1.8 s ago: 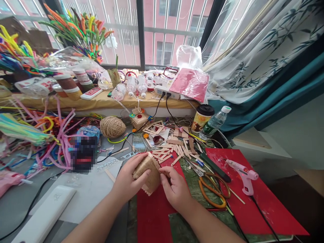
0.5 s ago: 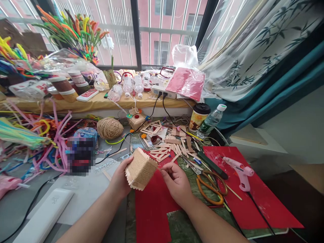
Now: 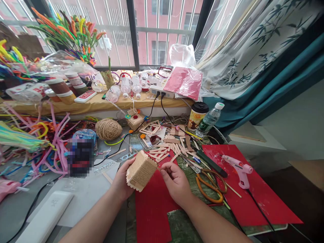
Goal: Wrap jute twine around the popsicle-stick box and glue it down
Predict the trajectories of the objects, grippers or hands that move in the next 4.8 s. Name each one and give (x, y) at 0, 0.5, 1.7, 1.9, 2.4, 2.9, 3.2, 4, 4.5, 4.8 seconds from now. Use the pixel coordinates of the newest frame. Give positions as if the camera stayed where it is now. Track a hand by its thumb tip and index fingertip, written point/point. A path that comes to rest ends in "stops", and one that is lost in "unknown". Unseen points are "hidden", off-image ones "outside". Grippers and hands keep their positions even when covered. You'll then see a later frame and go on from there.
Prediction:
twine-wrapped popsicle-stick box: (142, 171) (140, 178) (151, 174) (150, 172) (148, 172) (149, 172) (149, 172) (147, 173) (146, 173) (144, 171)
left hand: (137, 160)/(144, 159) (138, 162)/(146, 164) (149, 186)/(165, 180) (150, 186)/(166, 179) (152, 191)/(164, 183) (151, 190)/(163, 182) (150, 190)/(164, 180) (144, 180)/(153, 164) (144, 178)/(152, 160) (143, 177)/(149, 158)
right hand: (162, 170)/(160, 171) (158, 175)/(158, 178) (163, 171)/(158, 170) (163, 171)/(159, 172) (165, 177)/(160, 179) (165, 176)/(164, 180) (162, 175)/(163, 178) (162, 177)/(158, 178) (161, 176)/(158, 181) (161, 176)/(154, 174)

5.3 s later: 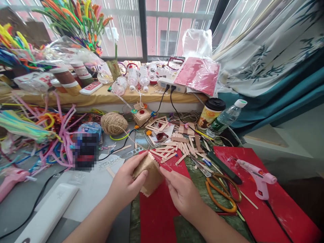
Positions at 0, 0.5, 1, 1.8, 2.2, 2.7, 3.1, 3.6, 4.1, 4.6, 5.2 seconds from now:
twine-wrapped popsicle-stick box: (149, 174) (148, 172) (147, 171) hidden hidden (156, 214) (161, 186) (157, 176) (157, 176) (157, 174) (153, 174)
jute twine strand: (163, 170) (168, 170) (168, 171) (170, 175) (169, 178) (167, 188) (170, 173) (172, 179) (172, 179) (172, 179) (167, 175)
left hand: (146, 171)/(148, 153) (139, 157)/(144, 150) (139, 156)/(143, 151) unknown
right hand: (170, 181)/(159, 168) (174, 179)/(165, 171) (173, 178)/(167, 172) (172, 178)/(167, 177) (167, 182)/(167, 187) (164, 197)/(166, 202) (173, 175)/(168, 175) (175, 182)/(171, 186) (175, 183)/(172, 186) (173, 183)/(170, 187) (172, 182)/(165, 179)

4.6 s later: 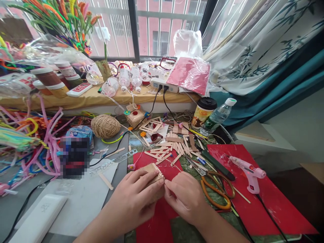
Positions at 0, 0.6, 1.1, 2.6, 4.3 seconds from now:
twine-wrapped popsicle-stick box: (151, 178) (147, 178) (145, 179) (144, 181) hidden
jute twine strand: (166, 181) (161, 178) (160, 176) (168, 178) (169, 178)
left hand: (147, 197)/(165, 182) (145, 185)/(155, 165) (146, 185)/(150, 162) (133, 163)/(140, 154) unknown
right hand: (167, 186)/(164, 189) (166, 185)/(159, 182) (166, 184)/(158, 180) (172, 183)/(168, 180) (169, 182)/(167, 184)

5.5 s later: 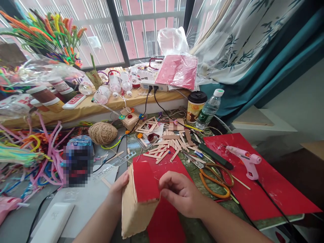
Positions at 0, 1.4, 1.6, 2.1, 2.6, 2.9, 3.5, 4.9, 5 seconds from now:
twine-wrapped popsicle-stick box: (140, 198) (145, 182) (145, 184) (144, 187) stops
jute twine strand: (160, 188) (162, 174) (162, 177) (161, 187) (160, 187) (160, 187) (161, 190) (158, 190) (157, 188)
left hand: (131, 179)/(141, 170) (154, 202)/(162, 192) (157, 205)/(165, 195) (157, 205)/(161, 199) (156, 204)/(156, 202) (154, 204)/(157, 198) (151, 203)/(158, 196) (148, 203)/(154, 189) (145, 201)/(152, 184)
right hand: (161, 192)/(161, 191) (166, 180)/(162, 180) (167, 182)/(164, 182) (168, 196)/(164, 201) (162, 215)/(152, 210) (164, 203)/(154, 201) (166, 203)/(167, 210) (160, 207)/(162, 215) (160, 205)/(160, 212)

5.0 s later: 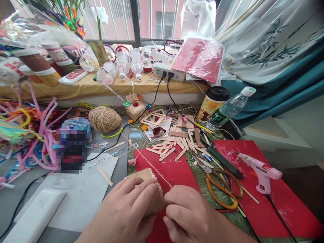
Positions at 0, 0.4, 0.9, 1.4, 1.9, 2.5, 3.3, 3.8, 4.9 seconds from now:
twine-wrapped popsicle-stick box: (147, 191) (146, 191) (143, 190) (135, 180) (137, 179) (138, 179) (137, 177) (140, 184) (145, 185)
jute twine strand: (166, 194) (163, 189) (159, 188) (155, 186) (156, 186) (155, 188) (156, 186) (160, 178) (171, 182)
left hand: (149, 205)/(160, 188) (144, 200)/(156, 177) (144, 196)/(151, 173) (138, 184)/(139, 161) (140, 183)/(144, 161) (142, 185)/(145, 162) (140, 183)/(148, 165) (133, 166)/(136, 152) (138, 161)/(144, 150)
right hand: (169, 216)/(169, 226) (169, 203)/(164, 202) (168, 200)/(157, 191) (166, 195)/(154, 189) (162, 198)/(150, 180) (157, 199)/(149, 181) (162, 198)/(148, 178) (168, 193)/(157, 181) (174, 186)/(172, 181)

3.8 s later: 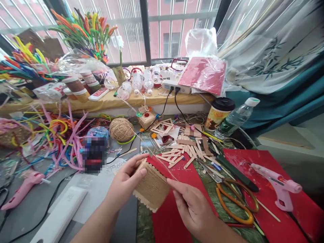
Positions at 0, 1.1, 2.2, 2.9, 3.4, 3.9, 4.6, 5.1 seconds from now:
twine-wrapped popsicle-stick box: (151, 184) (155, 187) (153, 192) (149, 202) (157, 225) (162, 187) (160, 189) (161, 189)
jute twine strand: (169, 180) (179, 184) (179, 187) (171, 202) (169, 201) (174, 186) (177, 200) (179, 203)
left hand: (146, 168)/(148, 156) (149, 164)/(154, 155) (148, 165)/(155, 160) (139, 179)/(153, 164) (157, 239)/(172, 215) (172, 209)/(177, 203) (171, 206)/(176, 203) (171, 208)/(175, 205)
right hand: (177, 195)/(167, 182) (181, 188)/(180, 183) (180, 189)/(178, 192) (172, 211)/(172, 214) (169, 203)/(171, 210) (178, 188)/(174, 193) (181, 203)/(176, 205) (182, 206)/(180, 208)

